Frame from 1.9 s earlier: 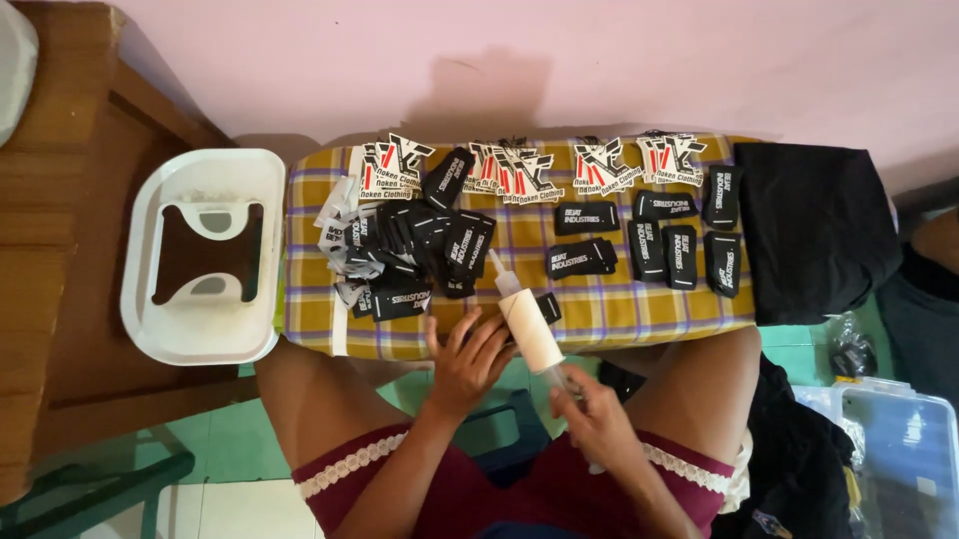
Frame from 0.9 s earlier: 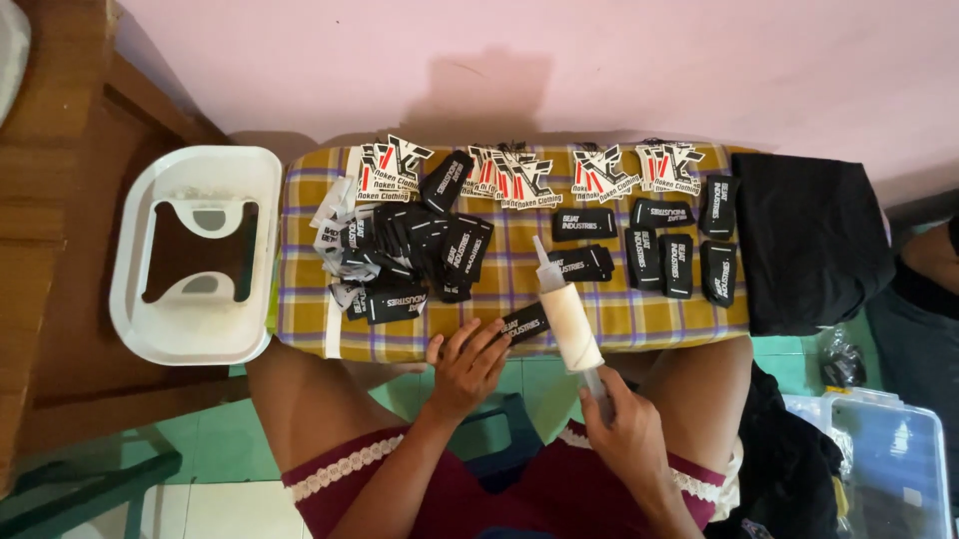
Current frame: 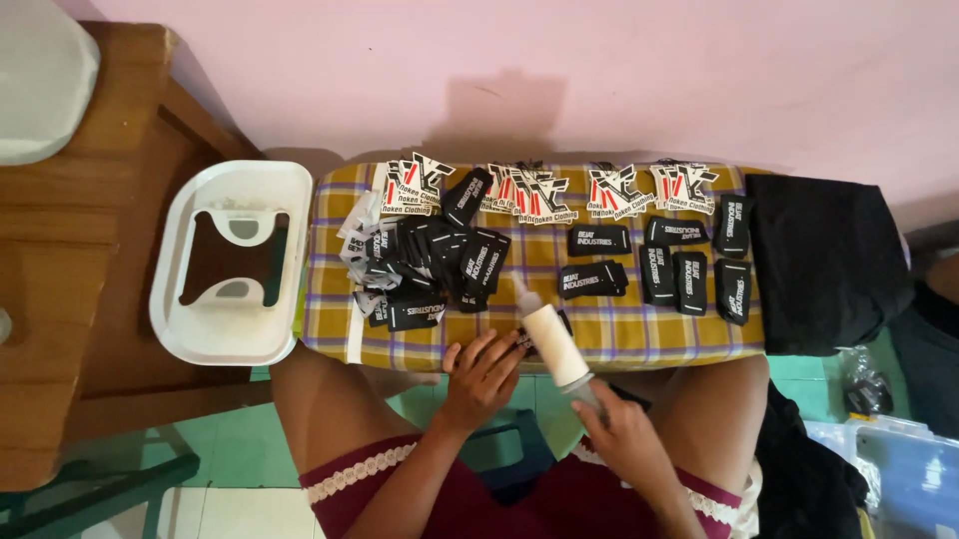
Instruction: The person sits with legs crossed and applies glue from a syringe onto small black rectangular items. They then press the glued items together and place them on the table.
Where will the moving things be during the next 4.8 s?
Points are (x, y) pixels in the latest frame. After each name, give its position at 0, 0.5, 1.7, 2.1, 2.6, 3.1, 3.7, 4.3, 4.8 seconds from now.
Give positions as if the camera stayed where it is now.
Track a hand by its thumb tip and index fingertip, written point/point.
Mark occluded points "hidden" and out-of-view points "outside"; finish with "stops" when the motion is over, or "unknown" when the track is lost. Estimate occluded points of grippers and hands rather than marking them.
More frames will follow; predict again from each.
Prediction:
syringe with cardboard tube sleeve: (554, 346) (555, 342) (573, 335) (621, 335) (539, 346) (569, 336) (588, 334) (701, 246) (697, 243)
single black label with pale back: (526, 337) (522, 338) (532, 337) (532, 332) (502, 332) (515, 328) (522, 344) (591, 282) (590, 271)
left hand: (517, 360)/(522, 348) (519, 360)/(522, 348) (516, 360)/(522, 349) (514, 337)/(515, 336) (504, 347)/(498, 341) (497, 355)/(499, 345) (504, 356)/(503, 361) (564, 302)/(567, 299) (576, 271)/(571, 254)
right hand: (576, 408)/(582, 395) (583, 409)/(589, 393) (596, 409)/(605, 381) (612, 391)/(610, 407) (551, 411)/(546, 404) (578, 404)/(575, 411) (607, 400)/(604, 406) (671, 297)/(653, 305) (668, 295)/(656, 280)

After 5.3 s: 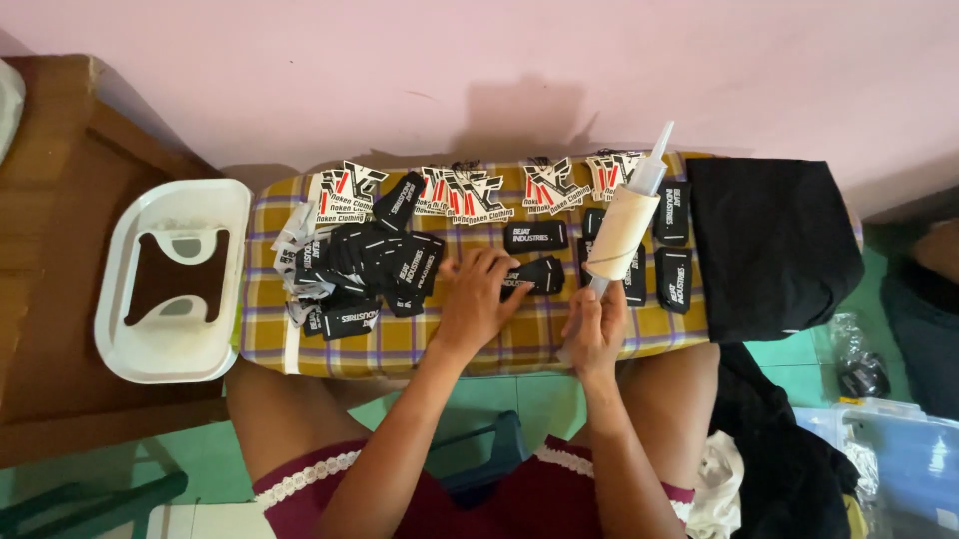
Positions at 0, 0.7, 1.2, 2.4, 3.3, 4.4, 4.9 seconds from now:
syringe with cardboard tube sleeve: (622, 234) (490, 246) (474, 263) stops
stack of black labels: (532, 280) (461, 318) (466, 322) (478, 329) (490, 328) (531, 241) (497, 305)
stack of black labels: (535, 235) (535, 235) (535, 235) (535, 235) (535, 235) (532, 244) (507, 305)
left hand: (527, 287)/(518, 267) (458, 313)/(461, 292) (459, 318)/(469, 305) (460, 332)/(470, 320) (468, 324)/(473, 317) (472, 300)/(467, 284) (485, 364)/(489, 264)
right hand: (595, 291)/(594, 265) (534, 290)/(531, 262) (519, 305)/(514, 271) (491, 334)/(482, 315) (496, 330)/(485, 320) (544, 247)/(543, 228) (511, 307)/(525, 282)

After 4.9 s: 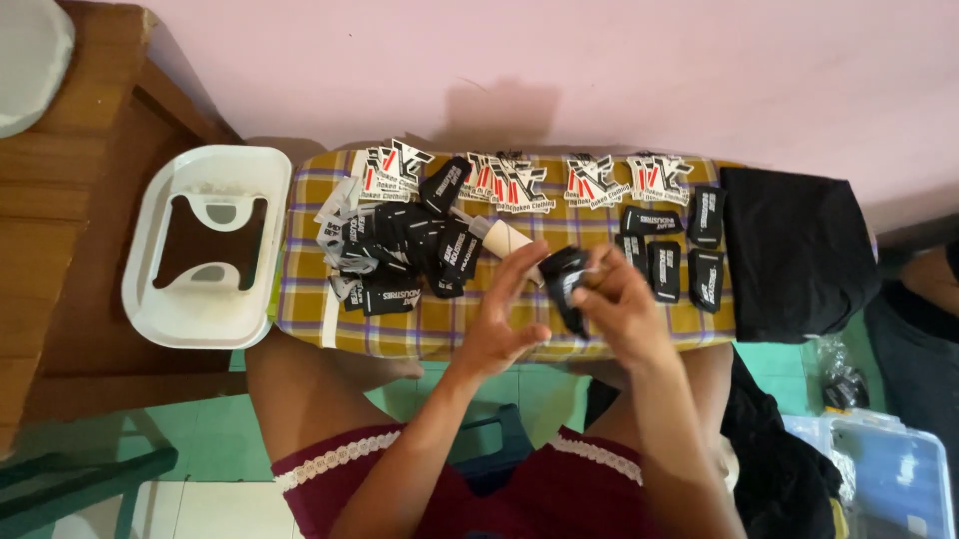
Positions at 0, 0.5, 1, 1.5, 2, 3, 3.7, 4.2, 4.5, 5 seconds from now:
syringe with cardboard tube sleeve: (512, 247) (512, 247) (512, 247) (512, 247) (512, 247) (512, 247) (512, 247) (512, 247) (520, 255) (559, 258)
stack of black labels: (565, 287) (499, 312) (508, 338) (528, 359) (538, 347) (514, 318) (510, 320) (507, 317) (510, 317) (525, 314)
left hand: (551, 344)/(547, 251) (500, 276)/(521, 279) (528, 319)/(530, 310) (557, 348)/(555, 342) (545, 366)/(554, 330) (485, 310)/(495, 295) (510, 336)/(505, 322) (515, 336)/(505, 322) (508, 335)/(508, 322) (525, 328)/(524, 316)
right hand: (571, 293)/(585, 269) (513, 367)/(513, 325) (504, 394)/(516, 307) (520, 406)/(513, 310) (534, 375)/(536, 296) (524, 327)/(520, 302) (517, 348)/(520, 324) (559, 309)/(576, 284) (559, 303)/(567, 280) (586, 316)/(596, 293)

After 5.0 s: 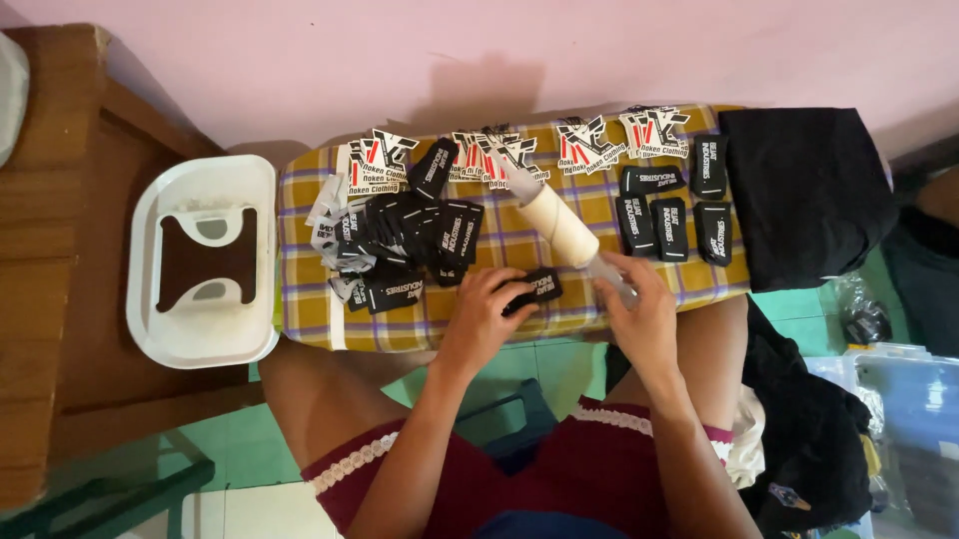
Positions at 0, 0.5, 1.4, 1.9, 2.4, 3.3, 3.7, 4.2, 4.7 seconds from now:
syringe with cardboard tube sleeve: (559, 228) (570, 267) (608, 251) (557, 277) (588, 267) (625, 261) (658, 271) (674, 259) (673, 259)
stack of black labels: (532, 289) (531, 282) (544, 276) (528, 284) (539, 276) (543, 277) (553, 275) stops
left hand: (534, 304)/(531, 291) (543, 309)/(533, 300) (489, 318)/(527, 303) (499, 311)/(528, 298) (512, 329)/(529, 297) (533, 333)/(530, 301) (560, 301)/(547, 249) (554, 290)/(566, 249) (534, 339)/(580, 242)
right hand: (594, 283)/(602, 258) (602, 338)/(609, 303) (627, 337)/(637, 320) (592, 340)/(591, 338) (604, 343)/(606, 334) (636, 332)/(645, 318) (649, 330)/(658, 315) (661, 319)/(671, 306) (660, 321)/(669, 308)

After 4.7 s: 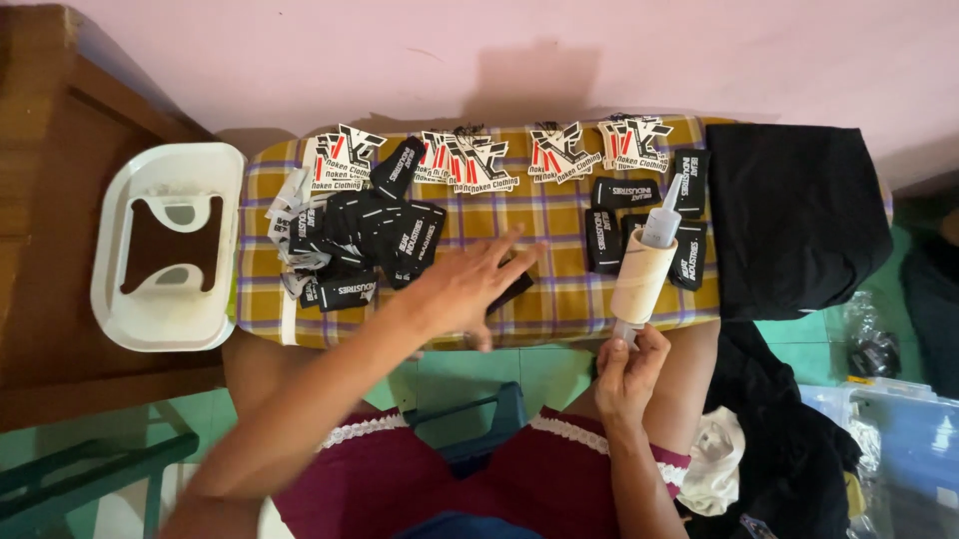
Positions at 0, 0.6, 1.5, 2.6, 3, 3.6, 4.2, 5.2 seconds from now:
syringe with cardboard tube sleeve: (643, 279) (638, 275) (651, 270) (644, 269) (674, 276) (690, 275) (675, 275) (671, 274)
stack of black labels: (509, 286) (486, 308) (487, 298) (532, 197) stops
stack of black labels: (604, 240) (604, 240) (604, 240) (604, 240) (604, 240) (604, 250) (531, 266) (512, 296)
left hand: (482, 350)/(537, 254) (455, 321)/(542, 288) (503, 280)/(513, 278) (517, 207)/(511, 199) (578, 243)/(577, 239) (573, 229)/(630, 222) (516, 292)/(506, 271) (509, 286)/(521, 270)
right hand: (623, 342)/(635, 329) (621, 336)/(631, 323) (629, 332)/(639, 320) (624, 333)/(637, 321) (642, 336)/(657, 325) (649, 335)/(666, 324) (640, 333)/(655, 324) (638, 333)/(653, 322)

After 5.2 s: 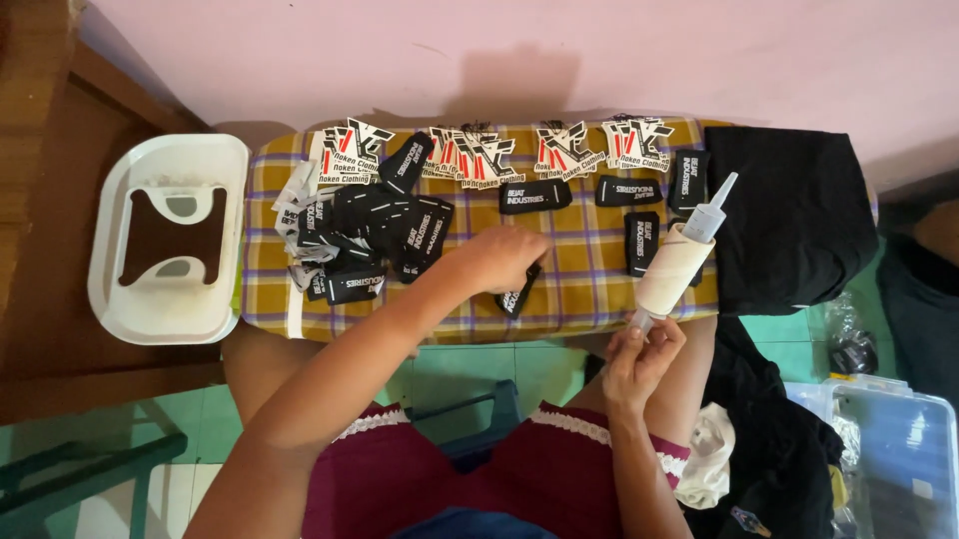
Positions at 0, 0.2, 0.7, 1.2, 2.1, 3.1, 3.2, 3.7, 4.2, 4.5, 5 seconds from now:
syringe with cardboard tube sleeve: (674, 271) (673, 271) (663, 268) (535, 297) (541, 279) (561, 280) (575, 285) (510, 293) (534, 295) (508, 297) (554, 288)
stack of black labels: (517, 292) (520, 265) (500, 285) (486, 285) (492, 284) (497, 283) (496, 283) (479, 287) (489, 285) (477, 287) (497, 284)
left hand: (514, 282)/(527, 266) (511, 273)/(510, 253) (480, 289)/(484, 278) (481, 302)/(478, 286) (477, 334)/(475, 304) stops
right hand: (642, 329)/(656, 318) (640, 327)/(655, 318) (633, 325)/(646, 318) (524, 379)/(537, 351) (561, 374)/(554, 335) (573, 373)/(574, 337) (578, 371)/(581, 340) (536, 378)/(527, 333) (546, 378)/(548, 343) (533, 379)/(524, 342) (559, 366)/(563, 339)

